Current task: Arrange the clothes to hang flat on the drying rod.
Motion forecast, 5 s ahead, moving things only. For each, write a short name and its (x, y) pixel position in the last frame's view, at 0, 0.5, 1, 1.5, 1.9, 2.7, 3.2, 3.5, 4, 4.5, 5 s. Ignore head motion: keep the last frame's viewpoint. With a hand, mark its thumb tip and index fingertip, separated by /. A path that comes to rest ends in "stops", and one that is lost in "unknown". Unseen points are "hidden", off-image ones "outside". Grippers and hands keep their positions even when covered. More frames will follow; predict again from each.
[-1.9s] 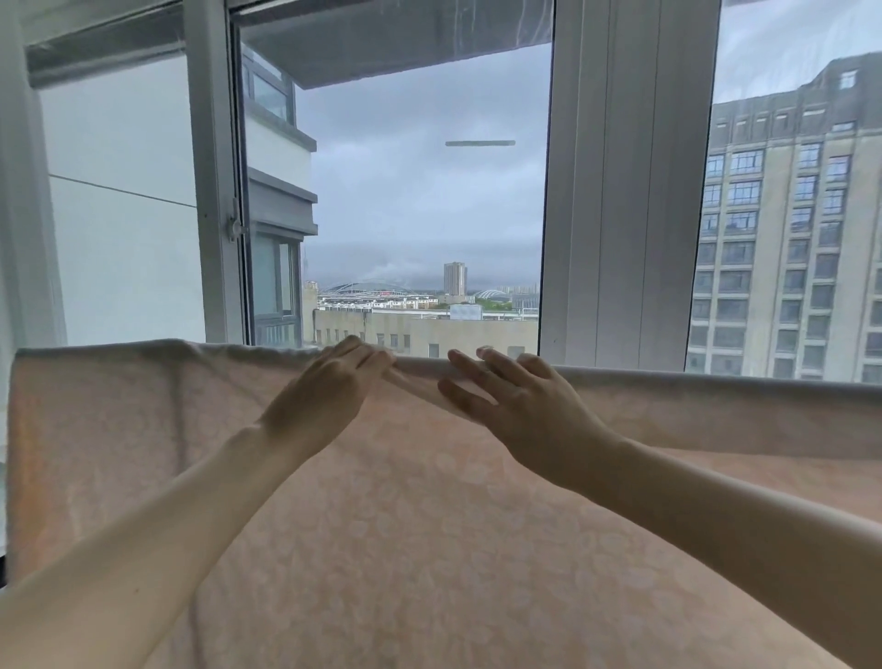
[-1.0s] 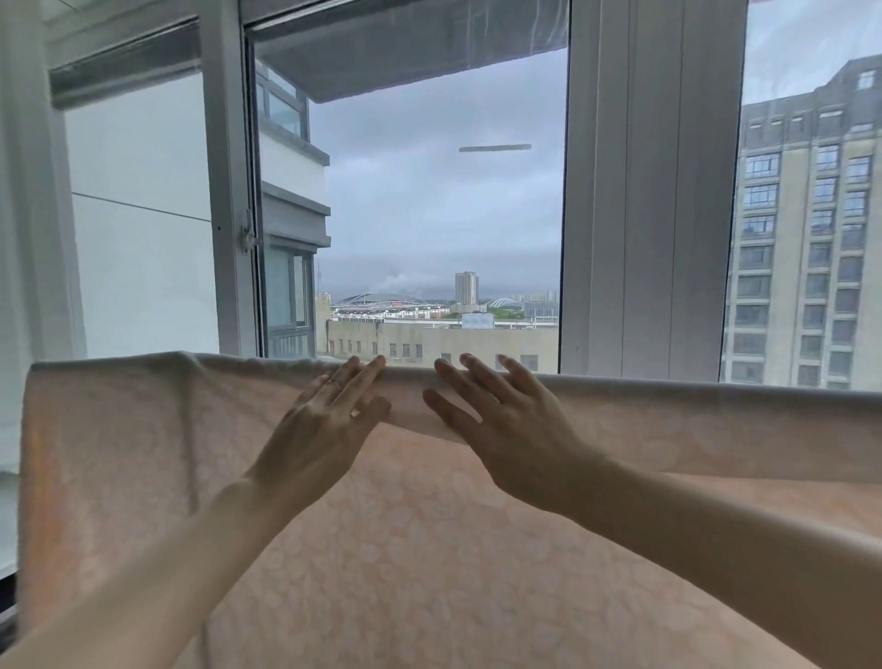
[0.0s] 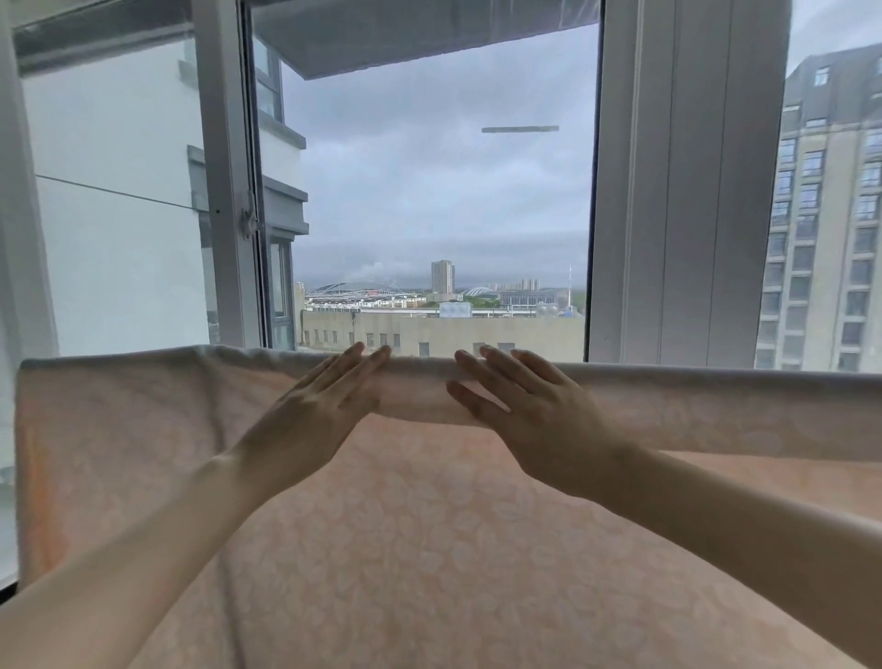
peach patterned bed sheet: (462, 524) (432, 522) (388, 525) (388, 537) (391, 536) (341, 529) (294, 525) (293, 528) (273, 521) (257, 533) (266, 529)
left hand: (359, 403)/(380, 378) (342, 403)/(356, 394) (324, 385)/(332, 369) (267, 408)/(290, 401) (253, 408)/(270, 408) (227, 387)/(247, 369) (199, 355)/(205, 356) (209, 337)/(233, 339) (173, 305)/(176, 314) (146, 412)/(158, 366) (135, 349)/(134, 356)
right hand: (502, 408)/(460, 375) (457, 417)/(414, 374) (403, 403)/(385, 375) (392, 420)/(383, 384) (395, 440)/(376, 380) (333, 409)/(306, 373) (332, 409)/(310, 373) (326, 407)/(305, 374) (306, 397)/(290, 373) (305, 397)/(286, 372) (312, 402)/(293, 374)

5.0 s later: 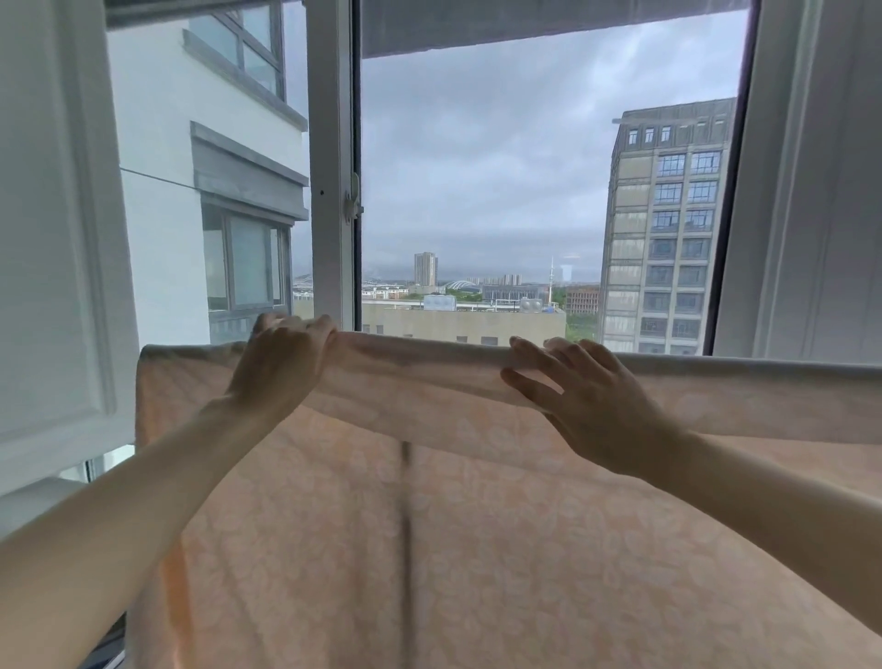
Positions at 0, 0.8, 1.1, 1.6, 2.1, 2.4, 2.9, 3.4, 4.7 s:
peach patterned bed sheet: (510, 527) (486, 520) (436, 514) (367, 513) (342, 507) (342, 503) (352, 498) (330, 496) (290, 499)
left hand: (328, 335)/(323, 343) (305, 365)/(314, 362) (305, 362)/(313, 356) (283, 355)/(298, 345) (254, 369)/(270, 363) (254, 379)/(258, 386) (266, 333)/(261, 348) (194, 341)/(191, 347) (158, 386)/(172, 378)
right hand: (539, 395)/(513, 365) (471, 400)/(432, 359) (404, 389)/(375, 362) (366, 357)/(338, 344) (332, 365)/(336, 365) (331, 374)/(315, 346) (338, 375)/(321, 366) (342, 376)/(313, 359) (260, 381)/(228, 353)

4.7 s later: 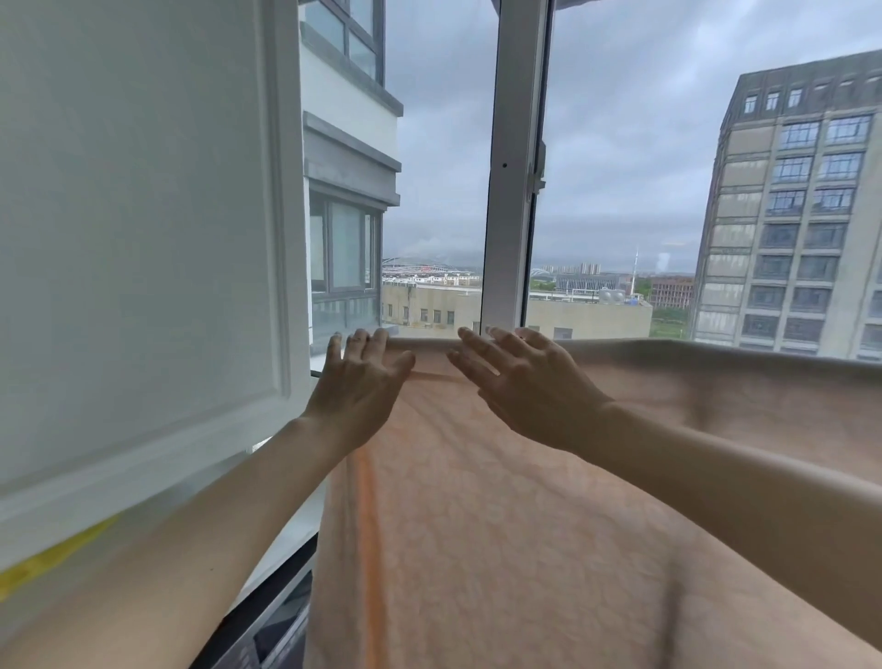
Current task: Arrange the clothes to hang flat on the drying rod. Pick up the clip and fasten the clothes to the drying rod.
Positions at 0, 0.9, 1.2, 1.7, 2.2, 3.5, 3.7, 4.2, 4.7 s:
peach patterned bed sheet: (579, 538) (531, 516) (520, 508) (518, 509) (517, 524) (661, 566) stops
left hand: (374, 377)/(389, 369) (348, 355)/(367, 358) (322, 325)/(340, 318) (354, 364)/(364, 368) (361, 401)/(355, 391) outside outside outside outside
right hand: (491, 381)/(459, 346) (471, 353)/(448, 344) (480, 358)/(458, 353) (428, 322)/(442, 334) (422, 331)/(422, 332) outside outside outside outside

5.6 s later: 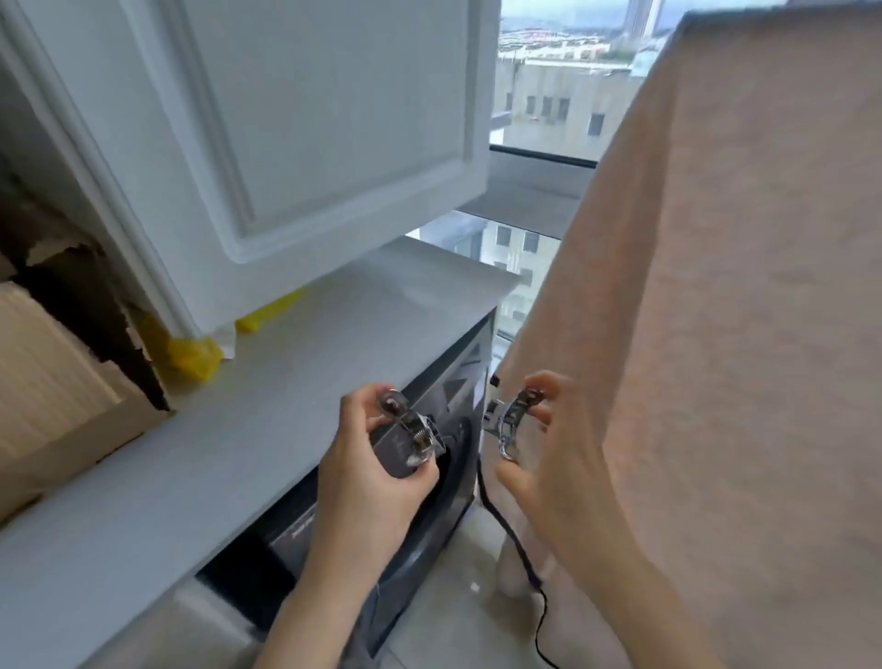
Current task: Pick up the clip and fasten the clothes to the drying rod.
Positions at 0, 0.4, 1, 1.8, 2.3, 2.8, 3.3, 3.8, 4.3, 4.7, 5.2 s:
metal clothes clip: (415, 429) (749, 364) outside outside outside outside outside hidden hidden hidden hidden
metal clothes clip: (509, 419) (841, 388) outside outside outside outside hidden hidden hidden hidden hidden
left hand: (438, 459)/(403, 399) (808, 412)/(725, 322) outside outside outside outside outside unknown
right hand: (497, 458)/(522, 386) (837, 427)/outside outside outside outside outside unknown

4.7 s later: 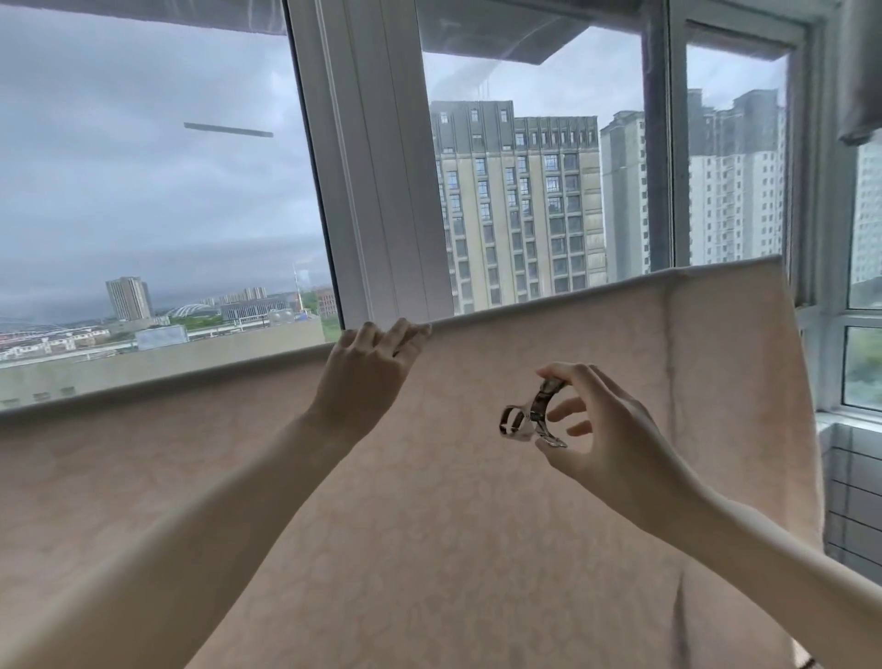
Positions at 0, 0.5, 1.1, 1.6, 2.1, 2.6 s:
metal clothes clip: (533, 414) (603, 336) (688, 297) (757, 265) (763, 248) (734, 254)
left hand: (379, 358)/(416, 328) (517, 320)/(537, 301) (622, 293)/(631, 281) (658, 295)/(664, 273) (689, 286)/(684, 277) (694, 280)/(688, 272)
right hand: (531, 444)/(533, 376) (602, 362)/(604, 307) (683, 320)/(692, 273) (757, 283)/(766, 240) (776, 254)/(769, 214) (744, 255)/(726, 216)

